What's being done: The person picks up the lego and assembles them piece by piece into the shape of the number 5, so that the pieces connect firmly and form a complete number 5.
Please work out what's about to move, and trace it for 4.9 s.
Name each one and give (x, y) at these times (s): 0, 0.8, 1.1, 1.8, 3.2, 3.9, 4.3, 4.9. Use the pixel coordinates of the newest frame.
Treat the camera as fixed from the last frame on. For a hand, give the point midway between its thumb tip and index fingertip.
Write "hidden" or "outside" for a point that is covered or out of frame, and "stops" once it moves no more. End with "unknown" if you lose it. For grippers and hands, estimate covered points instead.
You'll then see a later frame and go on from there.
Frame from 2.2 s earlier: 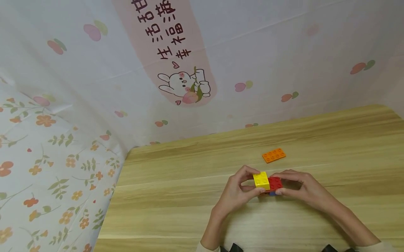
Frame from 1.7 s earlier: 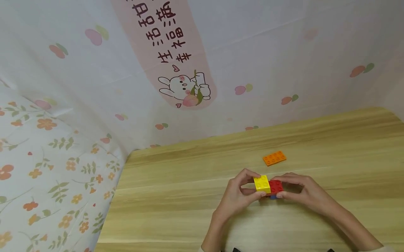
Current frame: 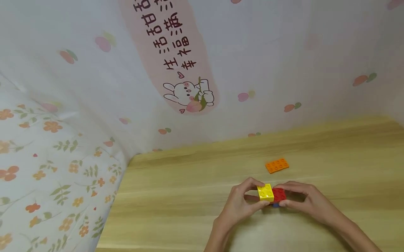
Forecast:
right hand: (280, 195) (281, 197) (280, 198) (280, 197) (280, 196) (280, 196) (281, 196) (286, 174)

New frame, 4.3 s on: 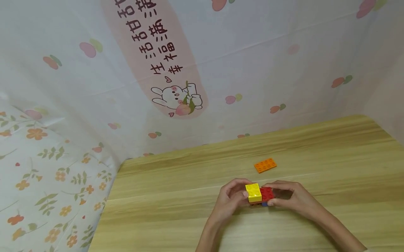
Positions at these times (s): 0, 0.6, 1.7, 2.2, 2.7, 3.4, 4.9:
flat orange lego plate: (265, 165) (265, 165) (264, 166) (266, 164) (267, 168) (262, 182) (260, 188)
left hand: (253, 189) (253, 190) (253, 188) (252, 187) (250, 182) (249, 179) (255, 185)
right hand: (269, 195) (274, 173) (274, 165) (275, 164) (277, 169) (274, 184) (271, 191)

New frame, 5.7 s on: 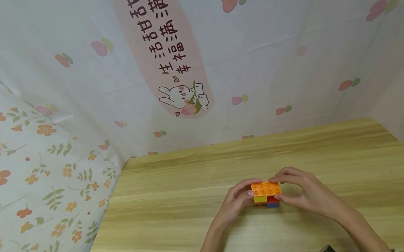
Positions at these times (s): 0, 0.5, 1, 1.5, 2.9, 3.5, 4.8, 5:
left hand: (260, 187) (260, 186) (260, 187) (260, 187) (260, 187) (255, 182) (253, 204) (254, 201)

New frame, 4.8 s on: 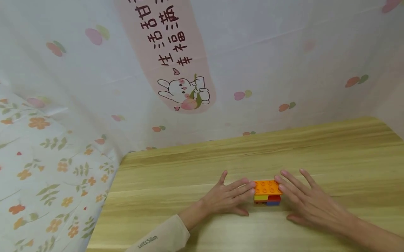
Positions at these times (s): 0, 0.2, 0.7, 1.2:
yellow square lego brick: (261, 197) (260, 193) (258, 177) (256, 178)
flat orange lego plate: (268, 188) (266, 183) (264, 166) (261, 169)
red, blue and tan lego assembly: (271, 201) (271, 198) (269, 192) (269, 198)
left hand: (254, 204) (255, 200) (255, 187) (255, 190)

